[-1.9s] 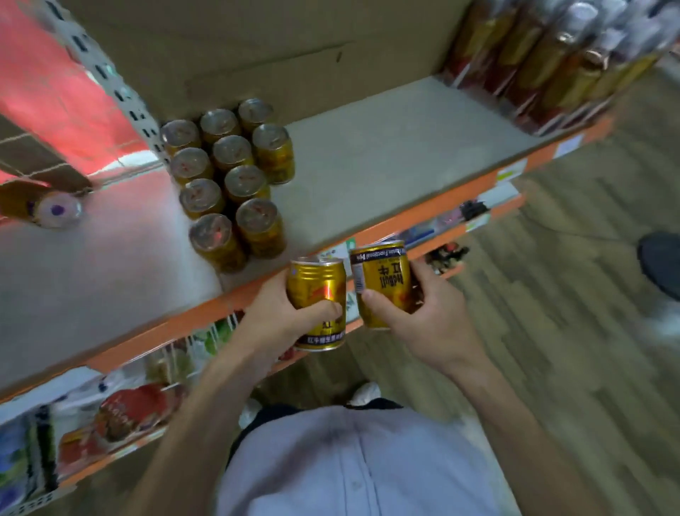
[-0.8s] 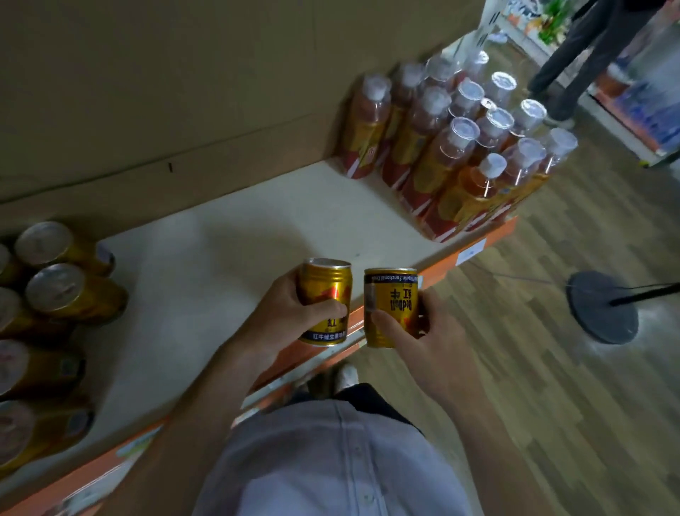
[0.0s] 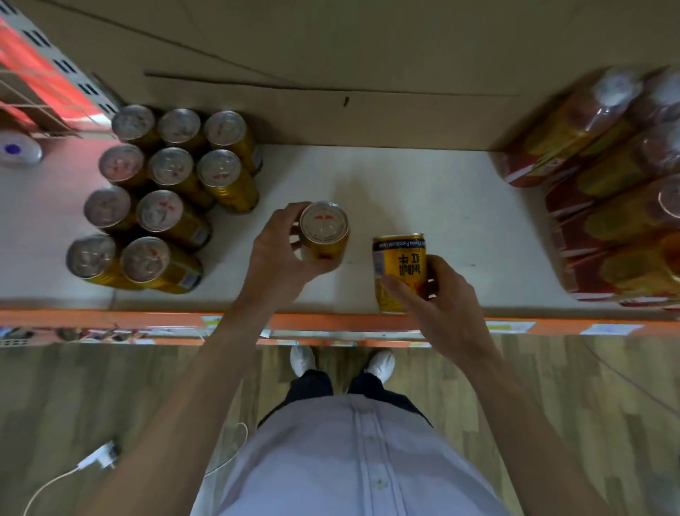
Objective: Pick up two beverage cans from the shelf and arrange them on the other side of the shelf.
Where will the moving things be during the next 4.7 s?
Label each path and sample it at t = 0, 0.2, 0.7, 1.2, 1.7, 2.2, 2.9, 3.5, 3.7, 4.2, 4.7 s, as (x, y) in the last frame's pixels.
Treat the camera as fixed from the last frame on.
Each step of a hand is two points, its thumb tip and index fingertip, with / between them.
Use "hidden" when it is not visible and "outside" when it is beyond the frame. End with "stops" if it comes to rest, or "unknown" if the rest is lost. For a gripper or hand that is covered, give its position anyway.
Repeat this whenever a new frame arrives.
gold Red Bull can: (324, 232) (316, 232) (227, 218) (219, 223) (220, 220) stops
gold Red Bull can: (401, 272) (395, 273) (305, 259) (283, 268) (264, 281) (264, 284) (317, 252) (191, 270) (193, 271) (192, 275) (175, 290)
left hand: (341, 265)/(315, 210) (331, 261)/(306, 209) (240, 250)/(211, 187) (217, 249)/(206, 196) (207, 244)/(203, 185) (204, 245)/(201, 187) (331, 294)/(316, 237) (145, 307)/(131, 250) (152, 317)/(138, 262) (149, 320)/(140, 264) (121, 299)/(78, 251)
right hand: (389, 276)/(401, 269) (384, 277)/(396, 271) (299, 268)/(317, 255) (278, 277)/(296, 262) (258, 290)/(279, 276) (260, 293)/(278, 276) (320, 275)/(340, 218) (211, 294)/(220, 238) (208, 297)/(226, 245) (206, 300)/(226, 253) (201, 301)/(220, 250)

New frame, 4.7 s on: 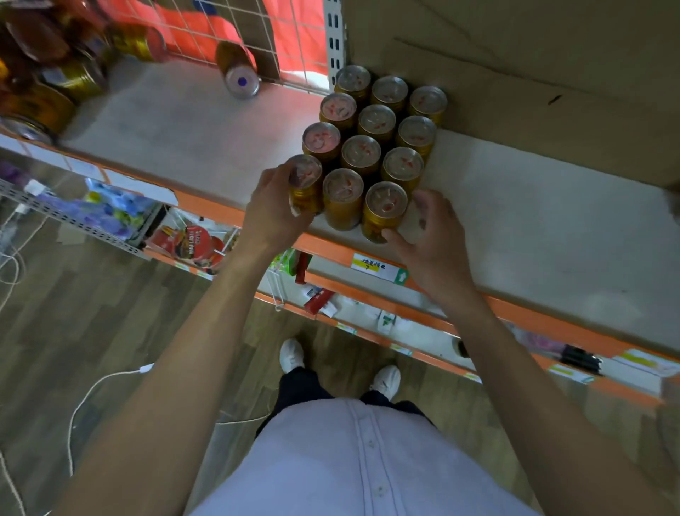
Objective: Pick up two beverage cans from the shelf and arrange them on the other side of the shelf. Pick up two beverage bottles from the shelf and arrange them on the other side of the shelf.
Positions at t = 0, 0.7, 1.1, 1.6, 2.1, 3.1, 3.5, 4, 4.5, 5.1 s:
amber drink bottle with red label: hidden hidden outside outside outside outside outside outside (7, 37) (138, 193)
amber drink bottle with red label: hidden hidden hidden outside outside outside outside outside outside (14, 116)
left hand: (311, 213)/(294, 165) (40, 214)/(24, 173) (6, 167)/outside outside outside outside outside outside outside outside/(41, 88)
right hand: (381, 233)/(409, 196) (82, 208)/(92, 155) (30, 146)/(37, 99) outside outside outside outside outside outside (73, 144)/(119, 159)

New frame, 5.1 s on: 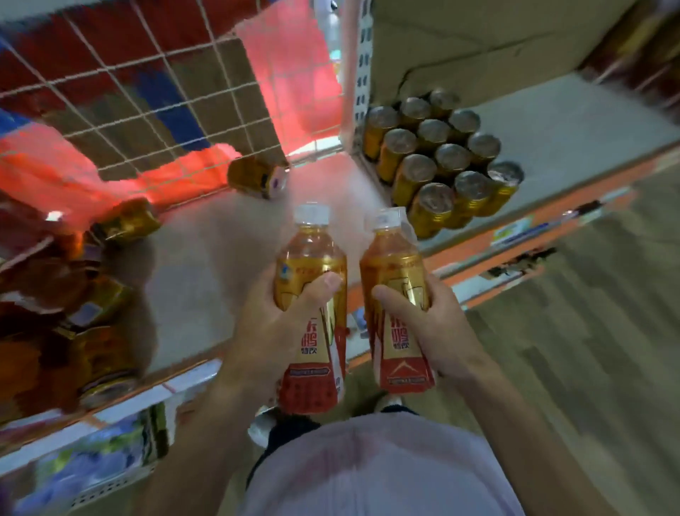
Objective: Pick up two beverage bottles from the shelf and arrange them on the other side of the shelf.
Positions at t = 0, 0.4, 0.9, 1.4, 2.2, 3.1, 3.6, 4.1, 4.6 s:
amber drink bottle with red label: (396, 303) outside outside outside outside outside outside outside outside
amber drink bottle with red label: (310, 311) (642, 295) outside outside (662, 87) (654, 88) (654, 88) (660, 85) outside
left hand: (340, 279)/(333, 257) outside outside outside outside/(620, 90) (664, 109)/(619, 91) (661, 112)/(619, 92) (655, 117)/(625, 104) (679, 101)/(653, 87)
right hand: (371, 291)/(378, 282) outside/(667, 302) outside outside outside (651, 78)/(670, 79) (652, 73)/(665, 67) (678, 120)/outside outside

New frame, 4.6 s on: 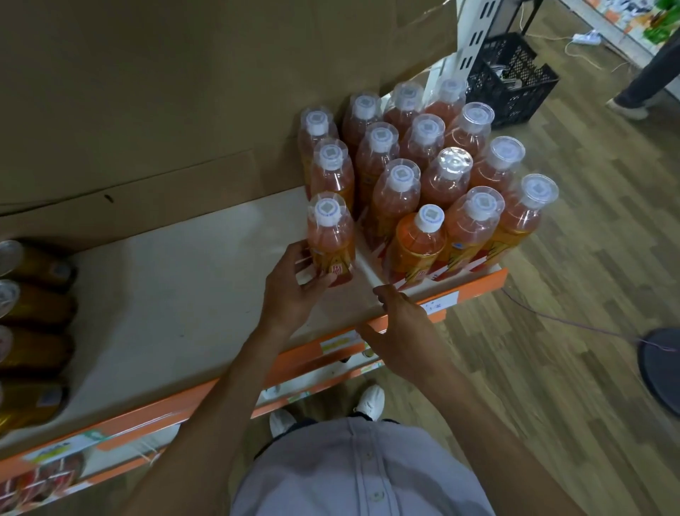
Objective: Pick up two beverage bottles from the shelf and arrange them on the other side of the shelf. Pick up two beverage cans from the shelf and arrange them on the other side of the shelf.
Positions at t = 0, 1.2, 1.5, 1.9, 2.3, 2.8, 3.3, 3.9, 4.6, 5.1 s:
amber drink bottle with red label: (330, 238) (344, 222) (342, 227) hidden hidden hidden hidden hidden hidden hidden
left hand: (335, 274)/(316, 246) (345, 265)/(322, 237) (292, 370)/(273, 325) outside outside outside outside outside outside outside
right hand: (359, 323)/(373, 285) (363, 330)/(375, 281) (337, 370)/(343, 319) outside/(176, 486) outside outside outside outside outside outside

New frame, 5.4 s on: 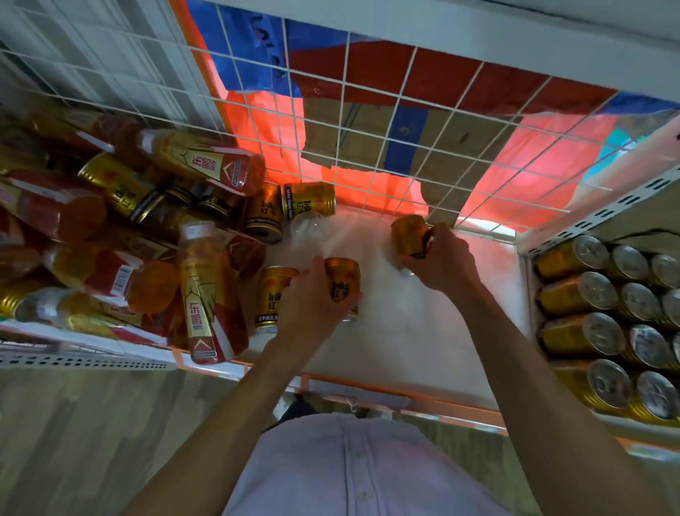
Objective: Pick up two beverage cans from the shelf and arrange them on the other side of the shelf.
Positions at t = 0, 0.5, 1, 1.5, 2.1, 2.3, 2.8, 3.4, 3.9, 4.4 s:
gold Red Bull can: (340, 286) (363, 308) (387, 331) (435, 385) (653, 456) outside outside outside outside outside
gold Red Bull can: (410, 240) (416, 310) (428, 337) (484, 396) outside outside outside outside stops
left hand: (361, 290)/(326, 266) (384, 315)/(349, 282) (403, 343)/(375, 349) (462, 419)/(417, 378) outside/(623, 416) outside/(663, 383) outside outside outside outside
right hand: (403, 258)/(429, 243) (400, 336)/(433, 306) (421, 345)/(435, 332) (465, 408)/(487, 380) (671, 498)/outside outside outside (672, 306)/outside outside outside

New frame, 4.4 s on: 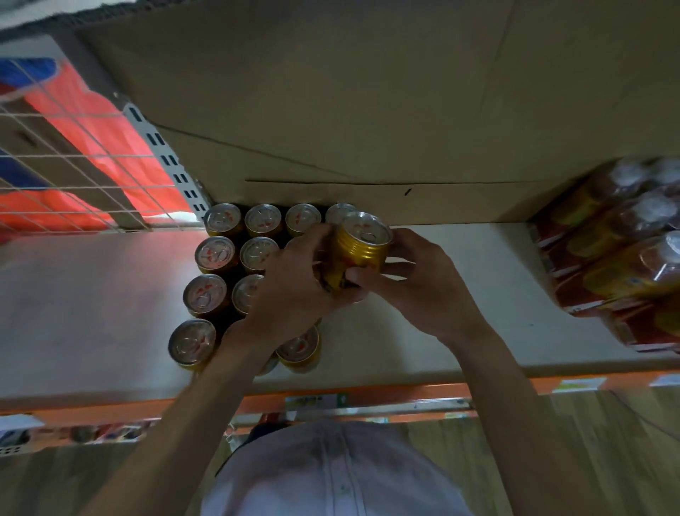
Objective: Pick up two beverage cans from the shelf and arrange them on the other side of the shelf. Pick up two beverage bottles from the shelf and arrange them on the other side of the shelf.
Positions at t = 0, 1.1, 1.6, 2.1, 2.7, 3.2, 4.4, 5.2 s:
gold Red Bull can: (356, 252) (346, 260) (344, 260) (344, 260) hidden hidden hidden hidden
left hand: (368, 287)/(347, 235) (306, 339)/(294, 282) (269, 348)/(257, 296) outside outside outside outside outside
right hand: (348, 274)/(364, 240) (339, 282)/(354, 247) (307, 324)/(323, 268) (32, 457)/(30, 378) outside outside outside outside

